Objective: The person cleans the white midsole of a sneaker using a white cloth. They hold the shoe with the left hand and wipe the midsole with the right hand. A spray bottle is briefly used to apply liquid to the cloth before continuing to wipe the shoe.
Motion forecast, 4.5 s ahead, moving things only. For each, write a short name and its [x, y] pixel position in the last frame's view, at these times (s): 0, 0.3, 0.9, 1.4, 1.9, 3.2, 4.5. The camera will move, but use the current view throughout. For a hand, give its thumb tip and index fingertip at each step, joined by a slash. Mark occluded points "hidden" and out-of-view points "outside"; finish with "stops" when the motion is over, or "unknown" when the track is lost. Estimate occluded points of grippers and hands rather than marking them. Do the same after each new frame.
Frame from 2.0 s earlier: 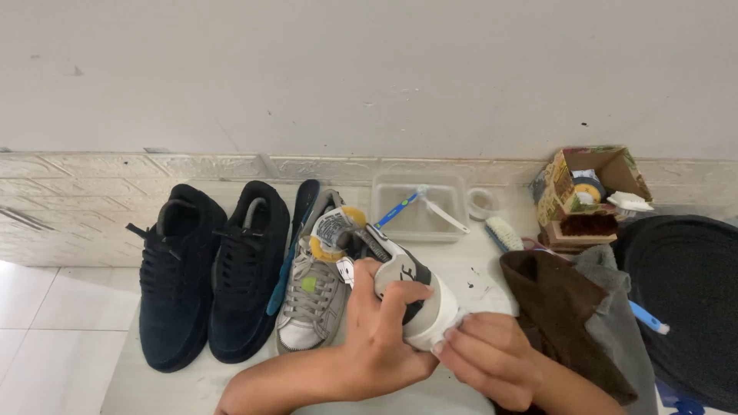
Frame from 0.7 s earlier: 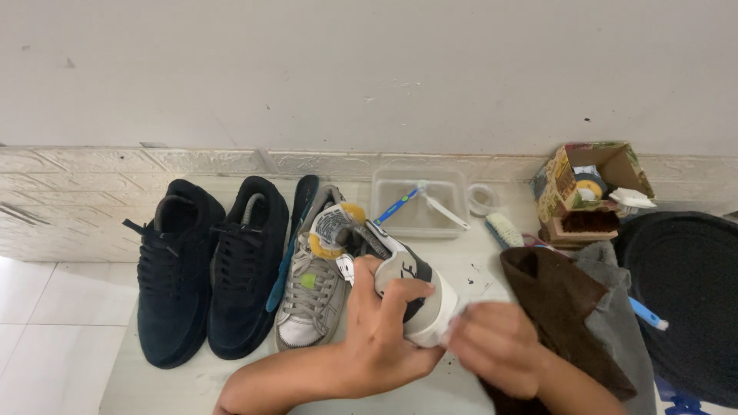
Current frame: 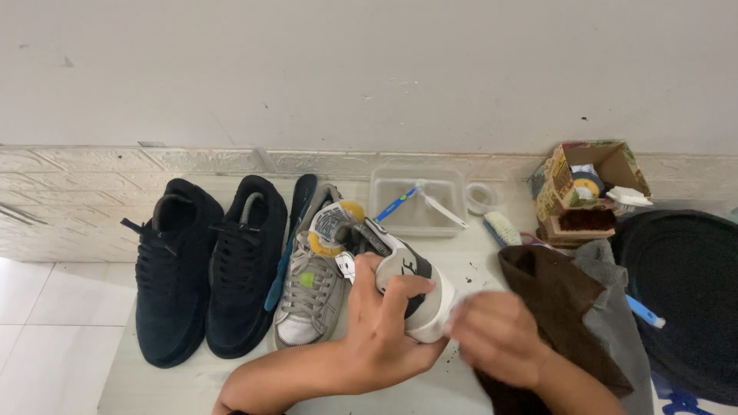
white, grey and black sneaker with yellow tongue: [387, 271] [388, 272] [389, 271] [387, 272] [398, 260] [391, 262] [391, 263]
small white cloth: [453, 314] [456, 305] [456, 309] [453, 294] [454, 298] [463, 296] [446, 312]
left hand: [439, 318]/[422, 287] [447, 312]/[424, 288] [449, 313]/[425, 287] [439, 316]/[418, 282] [440, 299]/[432, 258] [447, 297]/[424, 259] [440, 299]/[424, 260]
right hand: [459, 339]/[451, 323] [462, 327]/[455, 310] [460, 331]/[453, 314] [470, 293]/[454, 297] [469, 300]/[456, 299] [452, 320]/[451, 306] [434, 346]/[429, 325]

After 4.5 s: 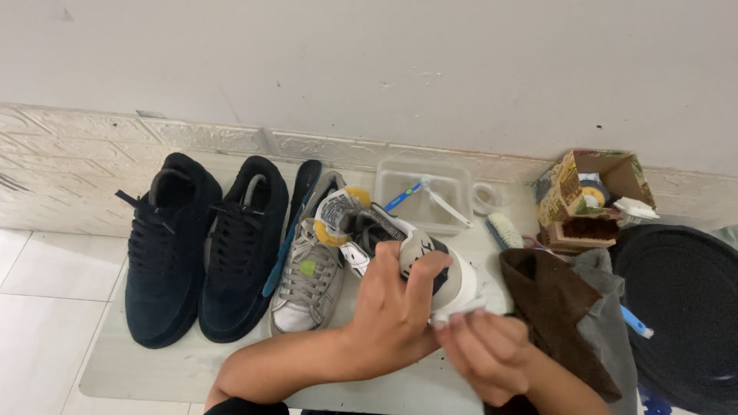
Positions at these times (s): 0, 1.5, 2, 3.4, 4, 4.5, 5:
small white cloth: [459, 311] [475, 287] [456, 313] [473, 291] [466, 305] [469, 300] [468, 298]
right hand: [445, 345]/[441, 324] [486, 310]/[472, 294] [447, 346]/[438, 323] [492, 301]/[472, 294] [467, 336]/[461, 319] [472, 327]/[467, 309] [467, 304]/[471, 299]

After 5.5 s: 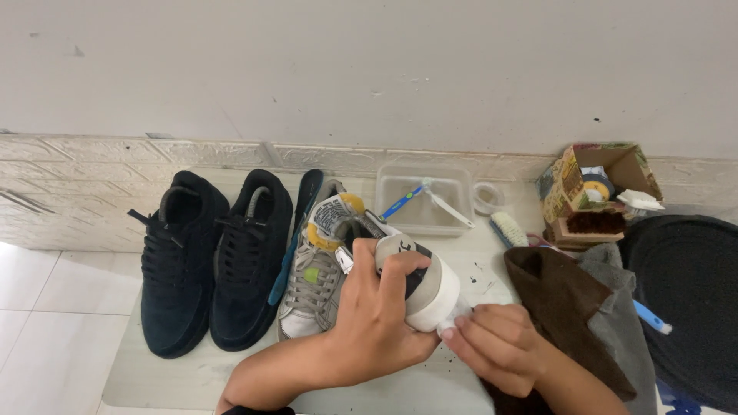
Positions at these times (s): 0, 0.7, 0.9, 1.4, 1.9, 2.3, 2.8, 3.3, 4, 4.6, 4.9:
white, grey and black sneaker with yellow tongue: [395, 262] [395, 262] [396, 263] [394, 264] [392, 263] [394, 264] [394, 267] [396, 267] [399, 276] [408, 283] [410, 284]
small white cloth: [452, 322] [462, 309] [455, 321] [455, 318] [453, 318] [458, 318] [461, 321] [457, 322] [462, 316] [466, 330] [464, 337]
left hand: [435, 315]/[418, 263] [440, 307]/[418, 262] [427, 313]/[417, 265] [437, 313]/[417, 265] [431, 311]/[414, 265] [436, 312]/[417, 264] [440, 313]/[417, 268] [438, 317]/[419, 269] [434, 336]/[426, 285] [445, 350]/[440, 295] [452, 350]/[443, 298]
right hand: [459, 340]/[450, 331] [465, 339]/[461, 319] [462, 358]/[455, 331] [460, 353]/[455, 328] [458, 353]/[454, 328] [461, 353]/[460, 330] [467, 348]/[461, 328] [470, 350]/[456, 333] [463, 326]/[463, 331] [469, 337]/[462, 349] [473, 350]/[455, 358]

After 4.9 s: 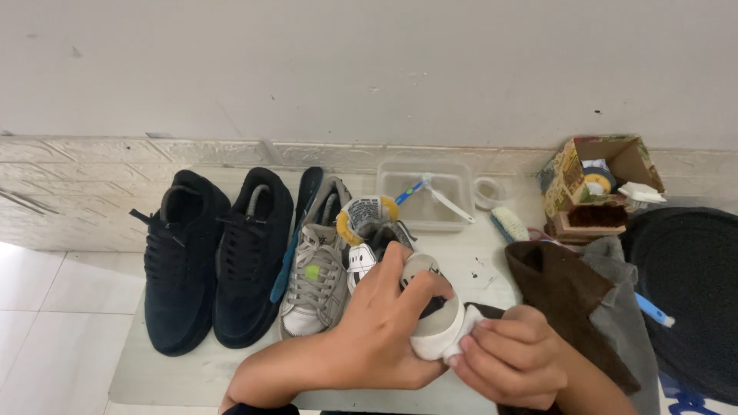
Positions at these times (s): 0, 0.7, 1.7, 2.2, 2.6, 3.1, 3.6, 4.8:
white, grey and black sneaker with yellow tongue: [409, 280] [405, 276] [402, 280] [405, 272] [387, 271] [396, 281] stops
small white cloth: [464, 332] [463, 314] [454, 302] [452, 311] [463, 277] [462, 288] [455, 294] [458, 296]
left hand: [451, 344]/[442, 293] [435, 338]/[431, 284] [422, 337]/[424, 282] [440, 343]/[437, 238] [453, 307]/[396, 255] [455, 294]/[429, 257] [447, 289]/[420, 255] [451, 292]/[422, 261]
right hand: [472, 344]/[455, 353] [463, 325]/[466, 327] [468, 304]/[457, 303] [463, 307]/[458, 306] [459, 286]/[462, 273] [468, 292]/[468, 284] [458, 308]/[457, 296] [465, 312]/[462, 298]

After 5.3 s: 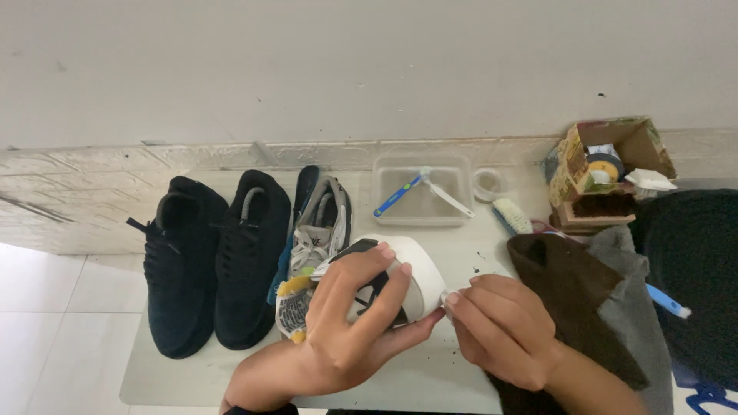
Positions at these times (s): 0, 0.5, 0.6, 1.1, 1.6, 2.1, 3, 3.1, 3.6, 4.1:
left hand: [438, 306]/[406, 275] [437, 302]/[405, 270] [435, 303]/[404, 270] [441, 309]/[412, 281] [439, 308]/[409, 280] [439, 311]/[408, 280] [431, 301]/[398, 269] [437, 310]/[406, 279] [432, 303]/[400, 271] [444, 323]/[418, 289]

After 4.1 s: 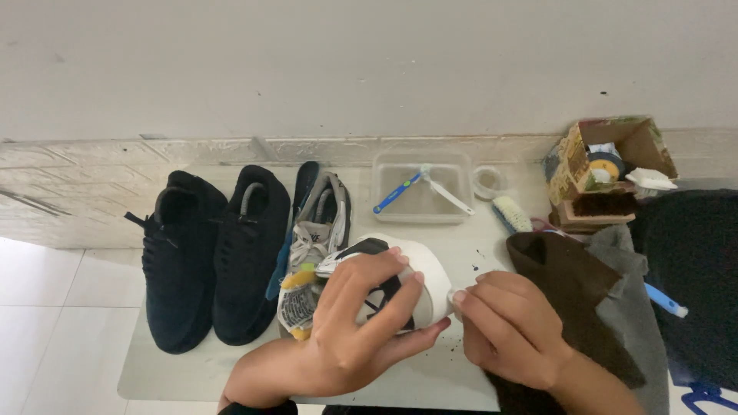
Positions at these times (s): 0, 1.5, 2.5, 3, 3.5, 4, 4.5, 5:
white, grey and black sneaker with yellow tongue: [381, 285] [334, 260] [338, 274] [340, 272] [341, 273] [342, 275] [345, 274] [338, 272]
small white cloth: [455, 297] [444, 291] [403, 270] [402, 265] [405, 275] stops
left hand: [446, 319]/[420, 285] [378, 253]/[333, 207] [356, 235]/[358, 208] [364, 244]/[361, 217] [365, 248]/[365, 219] [366, 252]/[363, 224] [373, 254]/[366, 225] [370, 260]/[363, 226]
right hand: [466, 307]/[461, 296] [446, 275]/[435, 267] [404, 280]/[403, 273] [403, 276]/[403, 268] [403, 287]/[402, 281] stops

